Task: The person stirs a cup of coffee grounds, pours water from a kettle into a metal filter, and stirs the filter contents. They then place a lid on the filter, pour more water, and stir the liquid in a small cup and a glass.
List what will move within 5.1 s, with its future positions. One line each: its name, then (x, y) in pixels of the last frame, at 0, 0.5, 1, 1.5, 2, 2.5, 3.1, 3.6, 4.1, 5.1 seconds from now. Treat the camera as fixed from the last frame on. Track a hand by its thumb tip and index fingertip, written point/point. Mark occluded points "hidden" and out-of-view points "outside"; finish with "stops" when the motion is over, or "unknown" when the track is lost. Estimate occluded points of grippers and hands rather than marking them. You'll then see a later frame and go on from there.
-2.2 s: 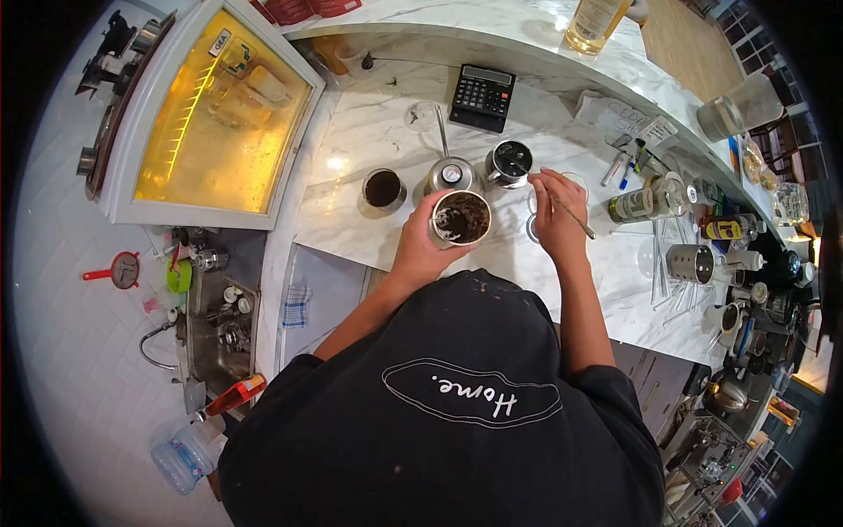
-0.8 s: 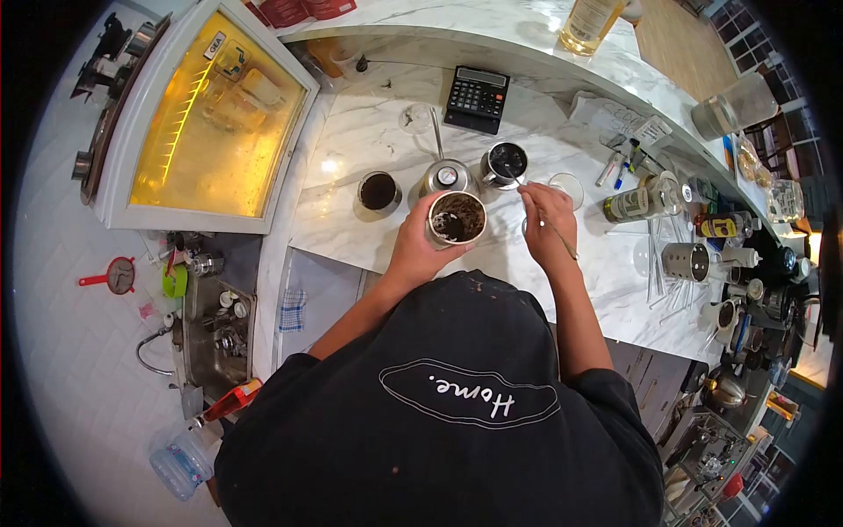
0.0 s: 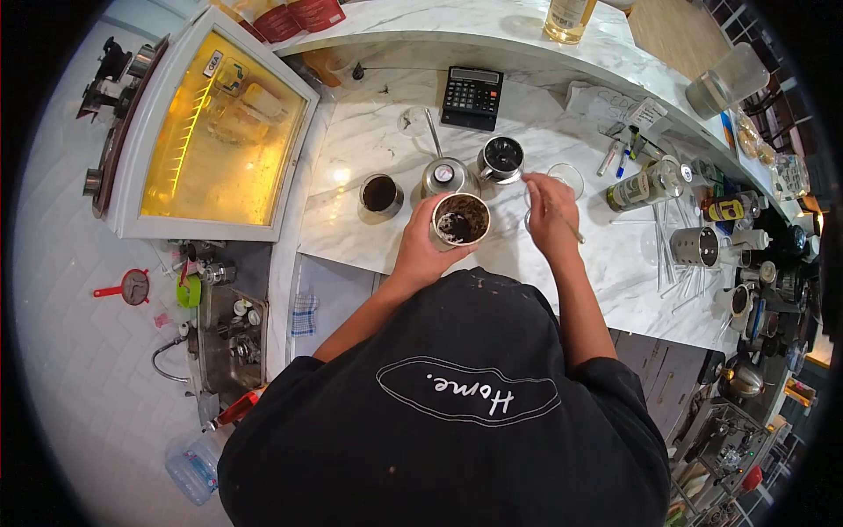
paper cup of coffee grounds: (460, 220) (451, 221) (449, 219) (449, 224) (444, 230) (443, 235) (436, 231) (412, 186) (364, 139) (348, 118)
long twisted bar spoon: (541, 199) (551, 194) (552, 188) (561, 182) (551, 185) (561, 176) (561, 180) (582, 171) (389, 78) (343, 69)
left hand: (473, 246)/(452, 197) (467, 245)/(442, 198) (468, 244)/(440, 198) (466, 247)/(437, 202) (464, 254)/(432, 209) (459, 256)/(427, 215) (454, 253)/(420, 211) (430, 212)/(388, 169) (370, 165)/(340, 121) (356, 130)/(336, 111)
right hand: (530, 185)/(527, 181) (539, 183)/(534, 178) (536, 175)/(531, 173) (545, 174)/(540, 172) (539, 174)/(533, 174) (550, 169)/(543, 169) (551, 171)/(544, 168) (614, 171)/(590, 166) (375, 89)/(381, 109) (339, 82)/(347, 88)

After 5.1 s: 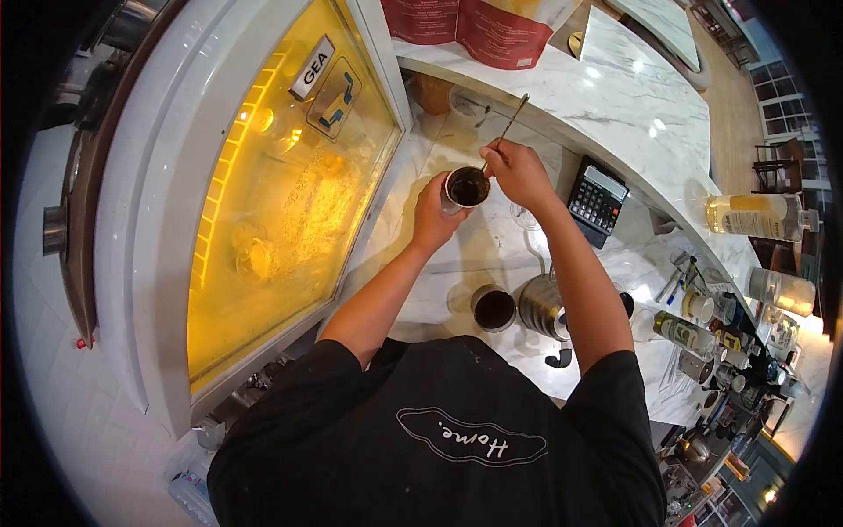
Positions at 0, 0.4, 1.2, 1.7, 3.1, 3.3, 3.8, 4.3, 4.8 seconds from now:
round steel filter lid: (606, 341) (606, 341) (606, 341) (606, 340) (596, 350) (593, 352) (598, 356) (604, 351) (604, 346)
left hand: (472, 208)/(451, 172) (451, 238)/(430, 203) (437, 319)/(417, 285) (468, 357)/(460, 335) (558, 395)/(558, 385) (559, 397)/(559, 387) (569, 395)/(568, 386) (565, 389)/(563, 379) (574, 388)/(577, 376)
right hand: (485, 151)/(486, 158) (484, 150)/(486, 151) (580, 293)/(580, 286) (597, 351)/(608, 351) (591, 365)/(613, 348) (588, 369)/(608, 349) (591, 372)/(610, 350) (602, 360)/(607, 351) (598, 361)/(613, 341)

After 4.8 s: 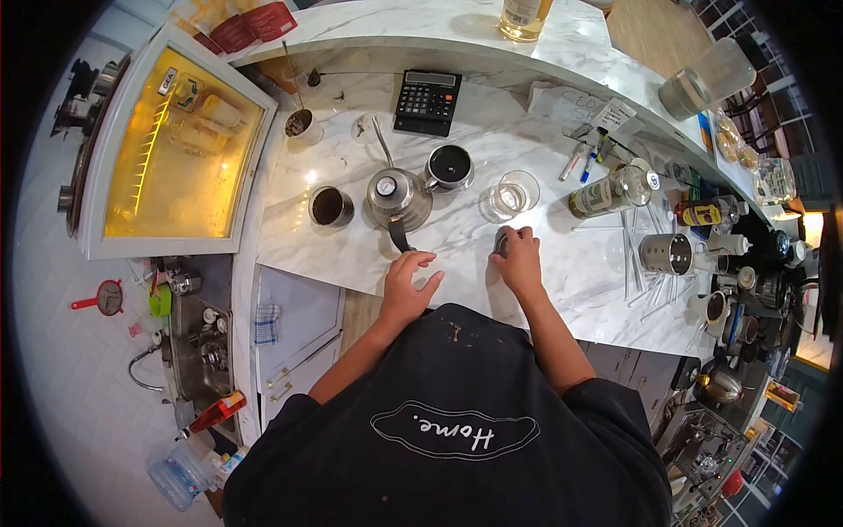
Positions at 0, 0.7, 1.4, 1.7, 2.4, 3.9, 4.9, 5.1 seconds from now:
round steel filter lid: (504, 244) (461, 164) (448, 164) (450, 164) (450, 164) (451, 163) (284, 132) (249, 154)
steel drip coffee filter on its cup: (449, 167) (449, 167) (449, 167) (449, 167) (449, 167) (451, 170) (287, 145) (251, 164)
empty clear glass: (514, 195) (514, 195) (514, 195) (514, 195) (488, 226) (466, 232) stops
left hand: (438, 276)/(431, 258) (423, 264)/(417, 251) (415, 255)/(407, 242) (415, 260)/(407, 246) (410, 287)/(402, 274) (387, 279)/(376, 268) (271, 266)/(262, 258) (248, 258)/(240, 250)
right hand: (494, 259)/(505, 229) (467, 179)/(468, 167) (453, 189)/(447, 165) (461, 188)/(450, 156) (483, 240)/(494, 198) (450, 196)/(451, 153) (287, 183)/(291, 131) (253, 195)/(256, 148)

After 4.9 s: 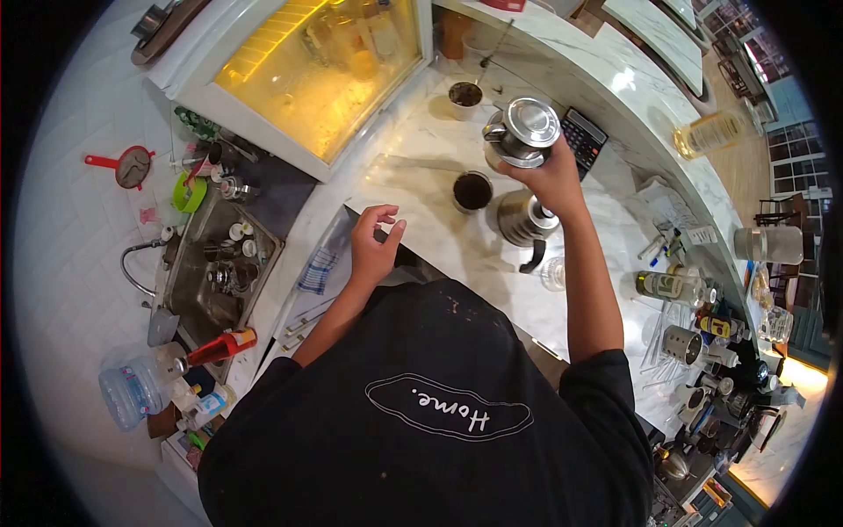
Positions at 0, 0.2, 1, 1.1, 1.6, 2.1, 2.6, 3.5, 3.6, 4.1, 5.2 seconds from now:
round steel filter lid: (532, 121) (464, 106) (404, 144) stops
steel drip coffee filter on its cup: (524, 133) (457, 117) (402, 150) stops
glass of black coffee: (473, 192) (473, 192) (473, 192) (473, 192) (473, 192) (473, 192) (493, 112) (553, 8) (553, 7) (549, 4) (545, 6)
left hand: (403, 224)/(395, 211) (369, 202)/(361, 189) (346, 185)/(340, 170) (350, 180)/(345, 164) (372, 155)/(375, 144) (373, 153)/(373, 138) (367, 159)/(365, 145) (371, 169)/(372, 152) (372, 167)/(372, 149) (373, 168)/(372, 150) (372, 148)/(375, 144)
right hand: (500, 164)/(525, 120) (438, 147)/(464, 104) (393, 169)/(423, 129) (390, 169)/(426, 130) (456, 229)/(473, 223) (452, 199)/(494, 171) (472, 116)/(522, 84) (542, 6)/outside (539, 4)/outside (533, 3)/outside (391, 161)/(399, 120)

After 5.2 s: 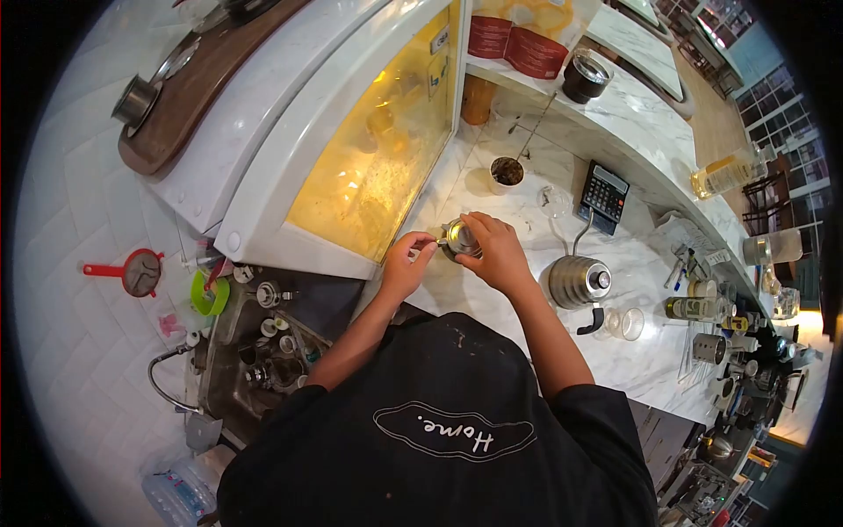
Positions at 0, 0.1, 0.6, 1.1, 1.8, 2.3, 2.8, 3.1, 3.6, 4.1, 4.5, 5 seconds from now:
long twisted bar spoon: (533, 130) (533, 130) (533, 130) (533, 130) (534, 131) (547, 152) (511, 234) (514, 253) (515, 255) stops
round steel filter lid: (462, 236) (463, 236) (521, 246) (505, 265) stops
left hand: (433, 246)/(432, 240) (433, 246)/(433, 240) (431, 240)/(434, 237) (430, 236)/(437, 235) (429, 233)/(430, 220) (436, 245)/(439, 233) (439, 244)/(441, 242) (440, 242)/(441, 249) (443, 240)/(441, 251) (443, 240)/(444, 249) stops
right hand: (461, 261)/(464, 218) (460, 259)/(462, 217) (505, 256)/(530, 228) (500, 276)/(511, 253) (521, 148)/(522, 147) (559, 151)/(554, 153) (530, 242)/(524, 236) (497, 249)/(493, 239) (500, 248)/(492, 241) (504, 247)/(495, 239) (498, 250)/(493, 241) (506, 252)/(499, 244)

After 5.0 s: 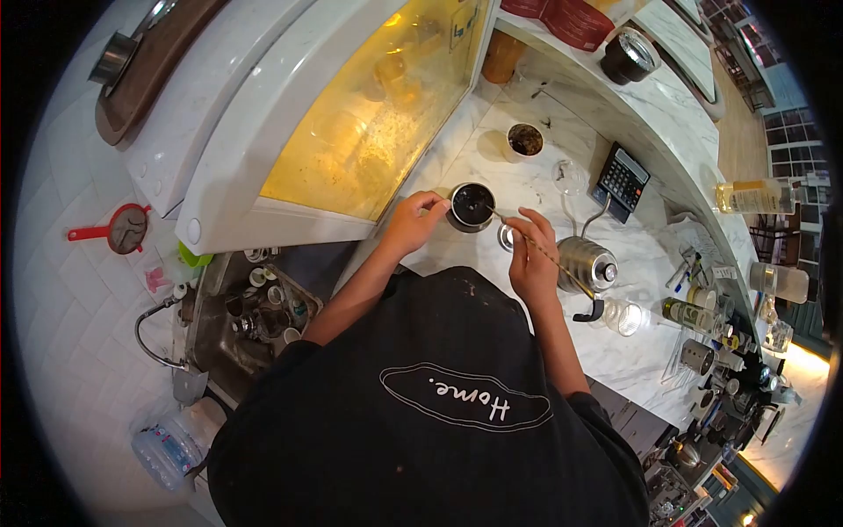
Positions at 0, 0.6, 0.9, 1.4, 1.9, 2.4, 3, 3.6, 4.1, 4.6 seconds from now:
long twisted bar spoon: (532, 242) (525, 251) (531, 250) (528, 251) (531, 248) (532, 251) (527, 254) (515, 252) (520, 248) (525, 248)
right hand: (516, 231)/(509, 222) (503, 235)/(501, 225) (508, 237)/(506, 225) (505, 237)/(502, 227) (508, 234)/(501, 225) (513, 235)/(506, 225) (500, 236)/(498, 225) (493, 235)/(492, 225) (500, 231)/(497, 221) (501, 236)/(501, 227)

